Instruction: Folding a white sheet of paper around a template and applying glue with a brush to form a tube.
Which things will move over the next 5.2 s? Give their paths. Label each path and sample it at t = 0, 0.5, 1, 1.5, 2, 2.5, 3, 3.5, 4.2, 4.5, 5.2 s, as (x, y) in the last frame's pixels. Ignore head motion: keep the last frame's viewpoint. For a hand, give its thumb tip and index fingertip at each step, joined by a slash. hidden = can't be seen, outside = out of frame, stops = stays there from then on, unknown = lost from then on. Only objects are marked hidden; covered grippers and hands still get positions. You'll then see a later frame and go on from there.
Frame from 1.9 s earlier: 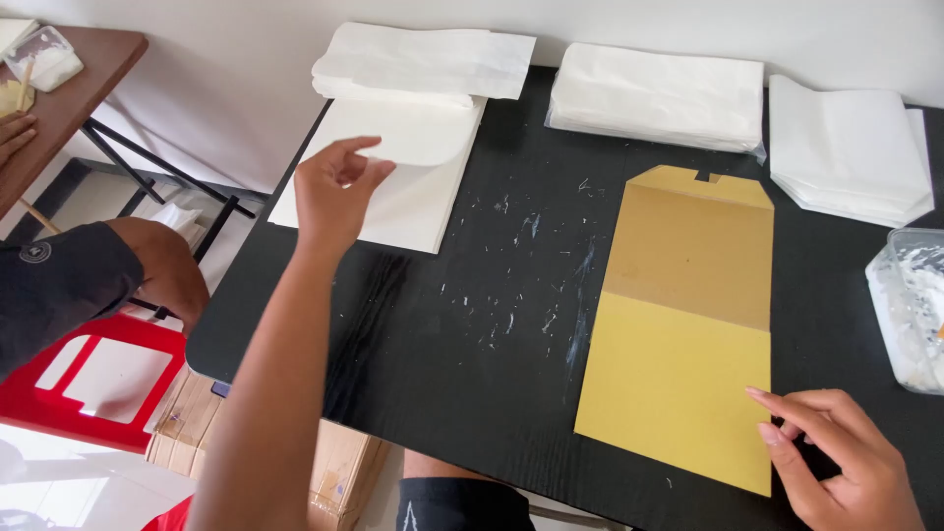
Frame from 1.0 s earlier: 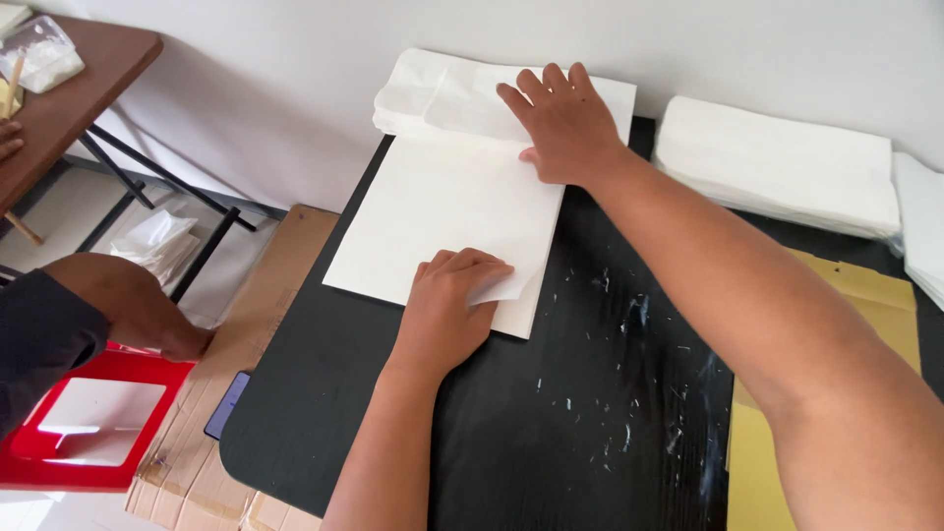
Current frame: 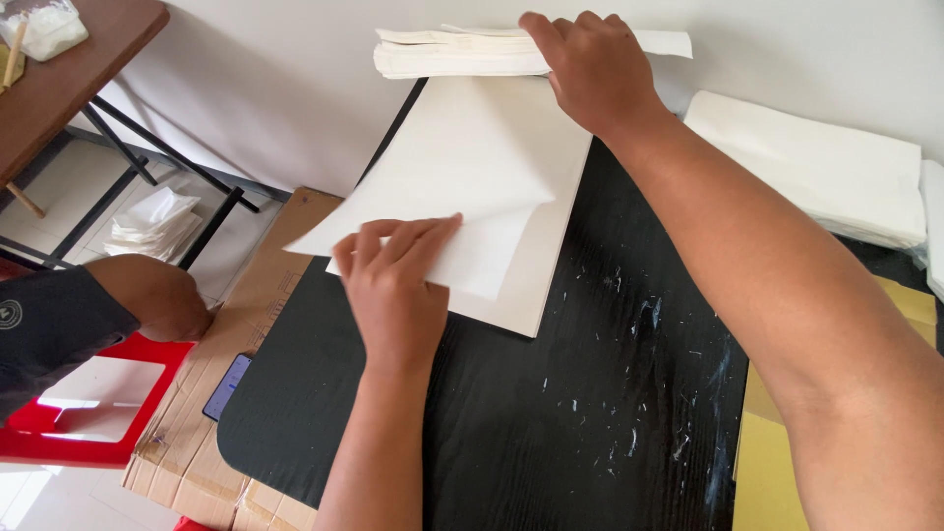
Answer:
white paper sheet: (450, 184) (445, 302) outside outside outside outside outside outside outside outside outside
yellow cardboard template: (789, 425) (789, 425) (789, 425) (789, 425) (789, 425) (789, 425) (789, 425) (756, 376) (629, 354) (451, 367) (485, 310)
loose stack of long folded white papers: (516, 52) (545, 100) stops
left hand: (401, 264)/(453, 216) (375, 364)/(347, 308) unknown
right hand: (573, 61)/(537, 27) (621, 191)/(537, 146) outside outside outside outside outside outside outside outside outside

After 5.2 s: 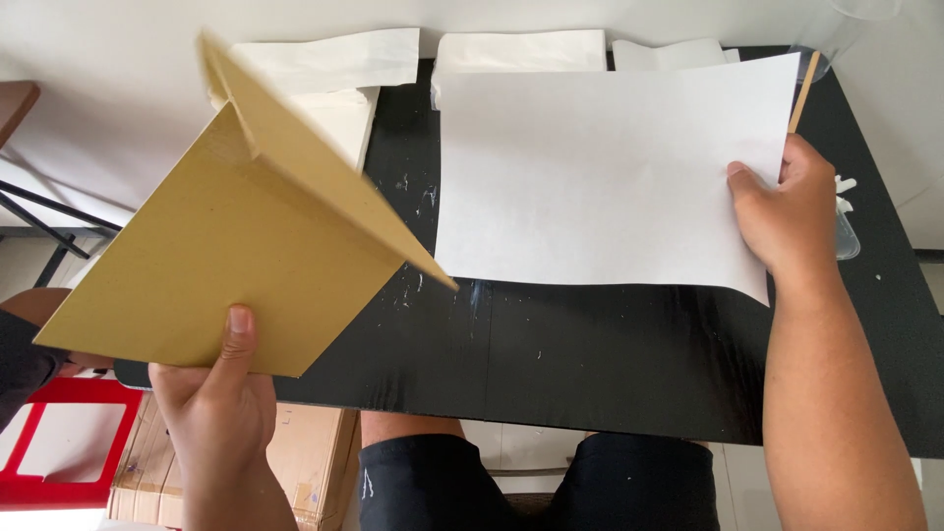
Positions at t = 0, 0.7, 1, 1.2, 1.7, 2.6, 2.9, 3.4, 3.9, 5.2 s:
white paper sheet: (608, 177) (585, 189) (576, 207) (608, 212) (584, 213) (562, 229) (620, 228) (553, 221) stops
yellow cardboard template: (258, 207) (305, 217) (330, 251) (290, 232) (286, 232) (471, 236) (534, 257) (543, 300) stops
left hand: (239, 312)/(185, 255) (263, 303)/(277, 283) (222, 294)/(256, 231) (233, 283)/(253, 235) (243, 278)/(248, 215) (399, 325)/(483, 271) (530, 378)/(564, 338) (541, 415)/(582, 371) (616, 446)/(583, 361) (571, 305)/(566, 219)
right hand: (743, 169)/(739, 157) (712, 182)/(719, 151) (708, 184)/(713, 156) (706, 186)/(714, 152) (703, 188)/(712, 154) (593, 243)/(596, 200) (628, 227)/(602, 192) (629, 214)/(618, 183) (628, 215)/(619, 183) (619, 212)/(651, 170)

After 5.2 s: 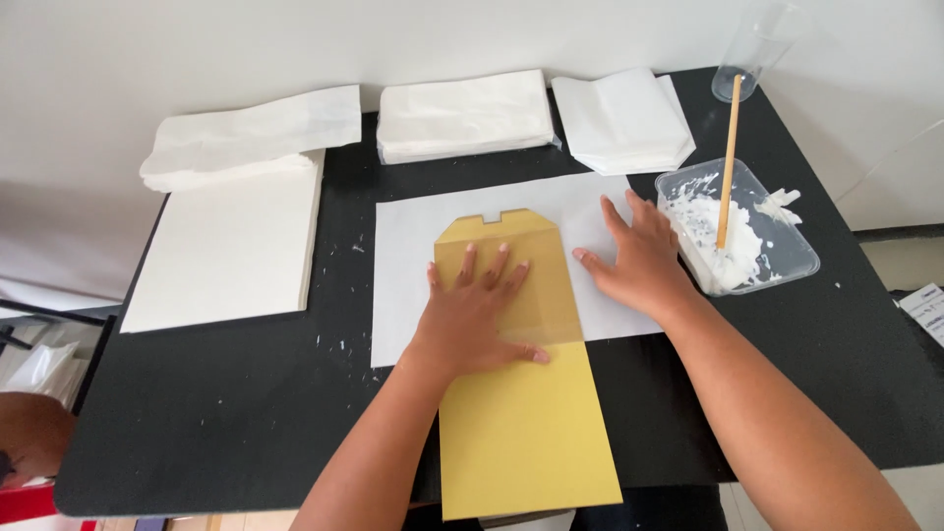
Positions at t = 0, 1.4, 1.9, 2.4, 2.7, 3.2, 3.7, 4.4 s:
white paper sheet: (513, 265) (509, 259) (484, 262) stops
left hand: (544, 360)/(527, 268) (545, 311)/(511, 234) (534, 296)/(509, 237) (509, 266)/(487, 214) (507, 267)/(491, 222) (490, 267)/(473, 223) (431, 228)/(419, 214) (407, 266)/(367, 240)
right hand: (580, 252)/(604, 204) (601, 251)/(616, 186) (546, 269)/(554, 197) (525, 305)/(511, 245) (509, 317)/(532, 254) (505, 310)/(527, 261) (502, 315)/(512, 265) (499, 314)/(511, 266)

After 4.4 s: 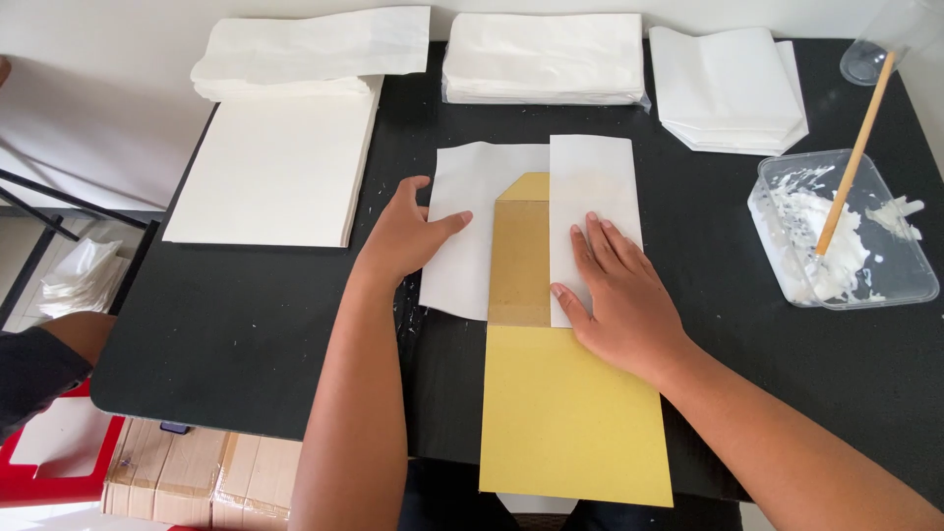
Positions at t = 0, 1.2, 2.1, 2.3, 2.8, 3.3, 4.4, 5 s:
white paper sheet: (549, 233) (565, 228) (566, 226) (567, 224) (566, 224) (560, 228) (565, 226) (569, 227)
left hand: (464, 220)/(421, 184) (548, 309)/(531, 257) (572, 355)/(560, 289) (568, 351)/(564, 292) (571, 351)/(568, 305) (565, 348)/(563, 306) (584, 347)/(586, 312) (654, 211)/(638, 167)
right hand: (555, 287)/(574, 237) (576, 277)/(574, 233) (576, 274)/(576, 231) (575, 271)/(576, 229) (571, 270)/(577, 222) (492, 219)/(481, 191) (612, 376)/(616, 310) (613, 372)/(619, 307)

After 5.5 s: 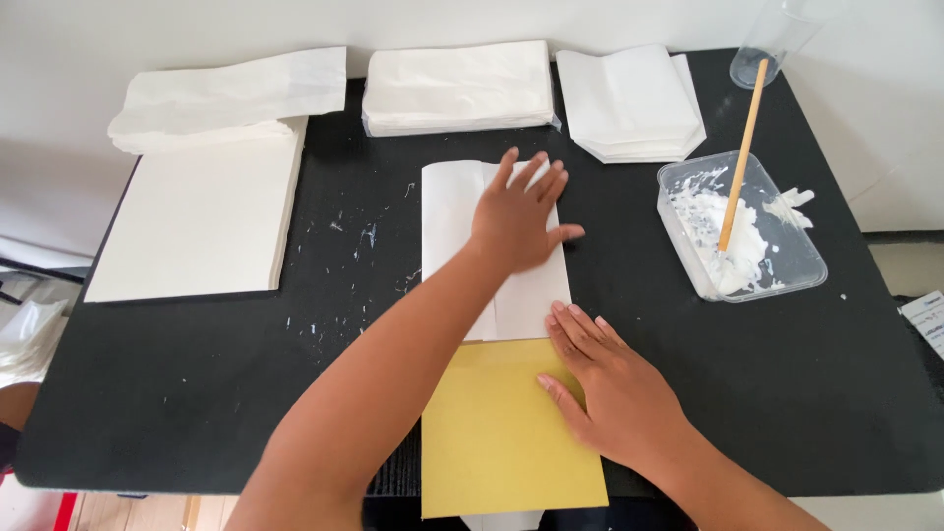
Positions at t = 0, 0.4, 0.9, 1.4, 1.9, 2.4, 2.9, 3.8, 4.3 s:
white paper sheet: (496, 248) (486, 246) (484, 248) (491, 247) (497, 252) (546, 291) (546, 295) (541, 290) (521, 292)
yellow cardboard template: (506, 357) (506, 357) (506, 357) (506, 357) (505, 359) (559, 412) (561, 413) (560, 401) (560, 401)
left hand: (579, 232)/(564, 173) (551, 369)/(551, 327) (477, 371)/(464, 312) (475, 221)/(440, 176) (485, 239)/(438, 181) (517, 282)/(493, 228) (586, 372)/(543, 280) (527, 398)/(500, 334) (448, 382)/(485, 361)
right hand: (545, 380)/(544, 318) (544, 383)/(546, 324) (542, 384)/(543, 319) (542, 382)/(546, 314) (550, 392)/(559, 313) (610, 450)/(615, 368) (612, 447)/(615, 369) (586, 408)/(606, 339) (600, 383)/(607, 341)

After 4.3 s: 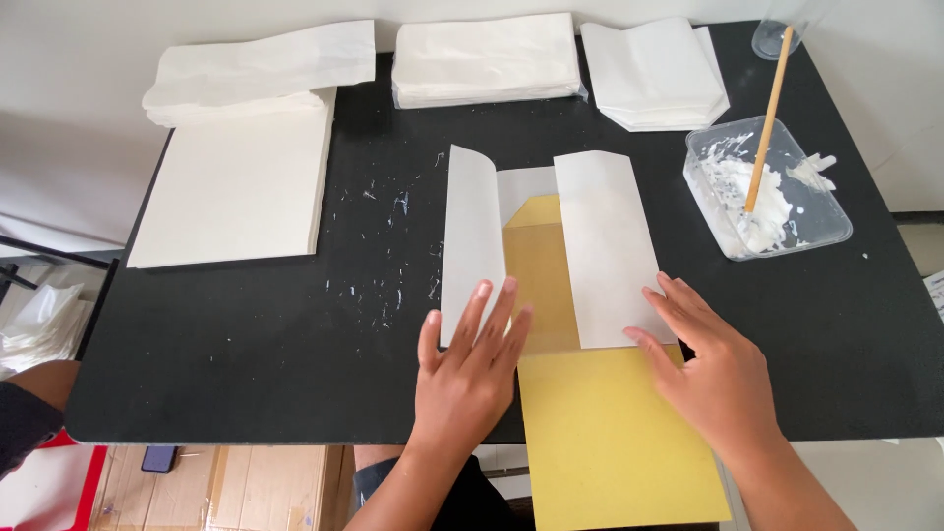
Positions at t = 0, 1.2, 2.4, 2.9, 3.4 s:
wooden glue brush: (769, 121) (769, 121) outside outside outside
left hand: (495, 331)/(529, 311) (541, 360)/(538, 350) (539, 354)/(544, 339) stops
right hand: (634, 336)/(642, 296) (882, 140)/(861, 132) outside/(914, 118) (942, 120)/(940, 142) outside

